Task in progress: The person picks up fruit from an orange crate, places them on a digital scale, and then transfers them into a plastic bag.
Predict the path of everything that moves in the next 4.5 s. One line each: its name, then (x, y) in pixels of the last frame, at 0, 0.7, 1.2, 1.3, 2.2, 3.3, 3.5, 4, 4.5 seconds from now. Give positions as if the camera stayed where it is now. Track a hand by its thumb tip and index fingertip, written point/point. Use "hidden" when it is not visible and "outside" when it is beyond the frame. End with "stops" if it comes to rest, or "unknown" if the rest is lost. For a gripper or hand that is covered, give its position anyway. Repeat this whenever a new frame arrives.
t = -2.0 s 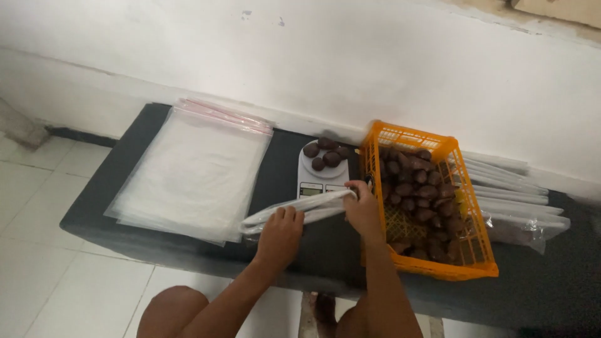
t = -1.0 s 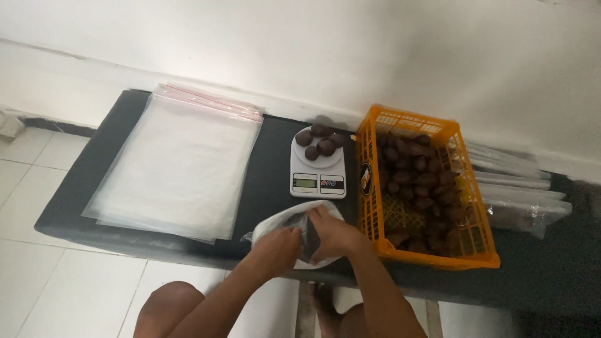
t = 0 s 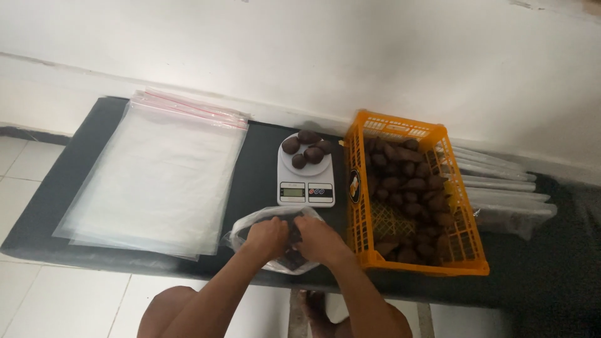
brown salak fruit: (299, 161) (299, 161) (299, 161) (299, 161) (301, 161) (298, 198) (301, 197) hidden hidden
left hand: (282, 237)/(279, 237) (273, 227)/(273, 228) (277, 239)/(278, 232) (282, 238)/(283, 230) (268, 196)/(270, 194) (292, 197)/(294, 190) (293, 201)/(292, 197) (272, 212)/(269, 207) (252, 224)/(252, 220)
right hand: (298, 246)/(297, 227) (297, 269)/(288, 216) (295, 259)/(293, 227) (289, 247)/(294, 237) (294, 176)/(298, 152) (309, 196)/(300, 190) (301, 204)/(300, 192) (291, 224)/(301, 228) (275, 225)/(285, 222)

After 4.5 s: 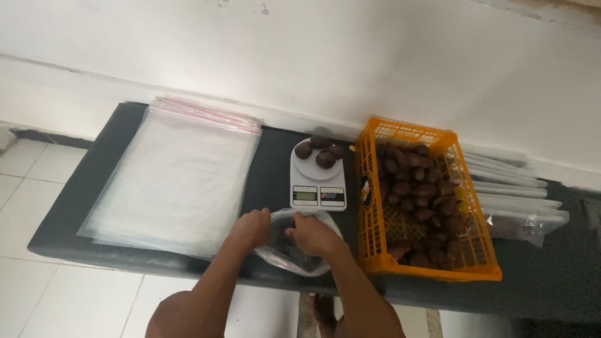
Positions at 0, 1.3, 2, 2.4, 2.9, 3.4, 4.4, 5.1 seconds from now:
brown salak fruit: (326, 160) (326, 160) (326, 160) (326, 160) (322, 159) (327, 171) (294, 225) (289, 230)
left hand: (264, 228)/(263, 224) (264, 225)/(265, 222) (274, 222)/(270, 213) (274, 216)/(272, 207) (279, 215)/(278, 205) stops
right hand: (288, 229)/(297, 226) (290, 231)/(294, 228) (295, 244)/(284, 236) (325, 185)/(327, 173) (316, 181)/(322, 149) (327, 181)/(325, 165) (302, 235)/(293, 217) (301, 221)/(303, 221)

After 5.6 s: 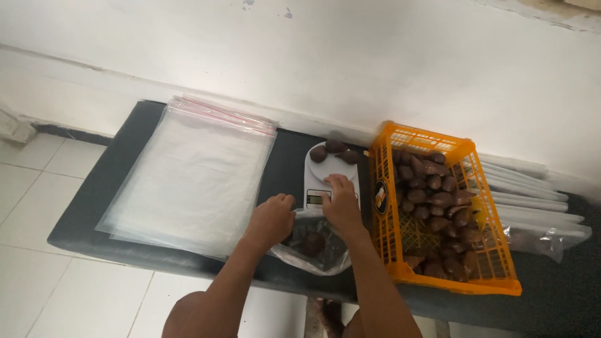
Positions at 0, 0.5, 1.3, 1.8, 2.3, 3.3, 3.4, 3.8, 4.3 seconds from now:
brown salak fruit: (318, 154) (317, 155) (338, 192) (327, 214) (316, 223) (304, 230) stops
pointed brown salak fruit: (349, 157) (349, 157) (349, 157) (349, 157) (349, 157) (351, 156) (351, 157) (345, 172) (341, 198)
left hand: (293, 214)/(291, 207) (295, 214)/(294, 206) (293, 215)/(290, 206) (319, 224)/(325, 209) (303, 232)/(305, 219) (298, 220)/(299, 214) (296, 219)/(297, 213) stops
right hand: (322, 193)/(324, 179) (313, 183)/(318, 151) (328, 194)/(333, 187) (329, 197)/(323, 218) (314, 226)/(314, 217) (336, 185)/(350, 160) (337, 181)/(351, 153) (343, 177)/(344, 167) (327, 196)/(333, 195)

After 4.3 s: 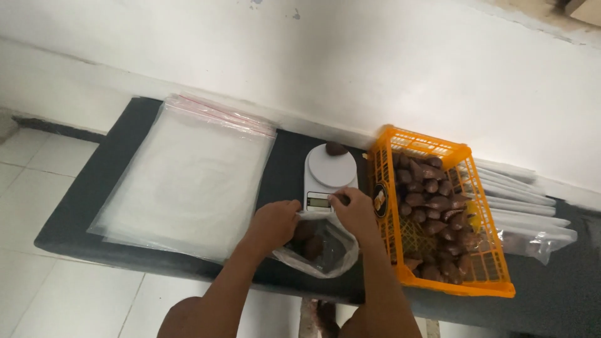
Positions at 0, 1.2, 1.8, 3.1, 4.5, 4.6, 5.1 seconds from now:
clear plastic bag with rolled rim: (316, 244) (319, 246) (317, 243) (316, 248) (316, 247) (314, 247) (309, 225)
pointed brown salak fruit: (342, 199) (331, 240) (331, 240) hidden hidden hidden hidden
dark brown salak fruit: (336, 149) (336, 149) (336, 147) (341, 230) hidden hidden hidden
left hand: (297, 216)/(297, 211) (308, 217)/(307, 213) (298, 215)/(300, 209) (316, 225)/(317, 218) (291, 238)/(284, 226) (290, 238)/(284, 226) (243, 215)/(242, 207)
right hand: (328, 197)/(333, 196) (336, 193)/(338, 178) (331, 171)/(341, 145) (334, 237)/(336, 218) (347, 240)/(348, 233) (343, 241)/(348, 234) (377, 227)/(373, 217)

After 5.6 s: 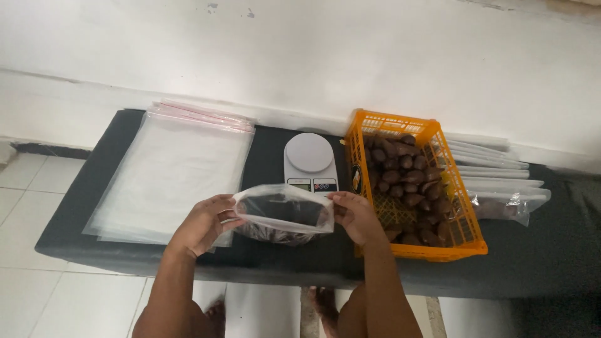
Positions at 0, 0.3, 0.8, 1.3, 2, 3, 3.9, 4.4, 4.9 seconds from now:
clear plastic bag with rolled rim: (283, 215) (288, 206) (289, 208) (291, 206) (290, 206) (289, 207) (292, 203) (292, 206) (292, 209)
left hand: (235, 201)/(241, 199) (247, 205)/(247, 197) (227, 199)/(224, 194) (237, 191)/(244, 193) (229, 196)/(227, 195) (226, 193)/(224, 194) (237, 192)/(232, 195) (225, 194)/(220, 200) (219, 200)/(215, 202)
right hand: (335, 197)/(330, 196) (327, 207)/(330, 193) (354, 201)/(354, 188) (347, 185)/(342, 188) (346, 195)/(341, 195) (364, 191)/(361, 181) (354, 191)/(355, 185) (376, 189)/(374, 176) (370, 190)/(365, 181)

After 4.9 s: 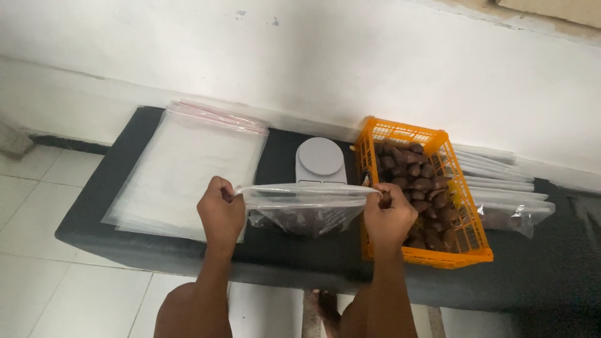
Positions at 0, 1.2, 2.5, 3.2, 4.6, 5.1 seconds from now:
clear plastic bag with rolled rim: (305, 207) (318, 214) (321, 211) (320, 208) (257, 152) (255, 160)
left hand: (235, 196)/(232, 197) (264, 209)/(266, 199) (254, 195)/(257, 189) (261, 206)/(255, 206) (210, 171)/(209, 168) (224, 179)/(221, 177)
right hand: (380, 192)/(377, 184) (375, 203)/(377, 187) (396, 202)/(393, 198) (387, 201)/(386, 193) (317, 174)/(316, 165) (294, 188)/(296, 184)

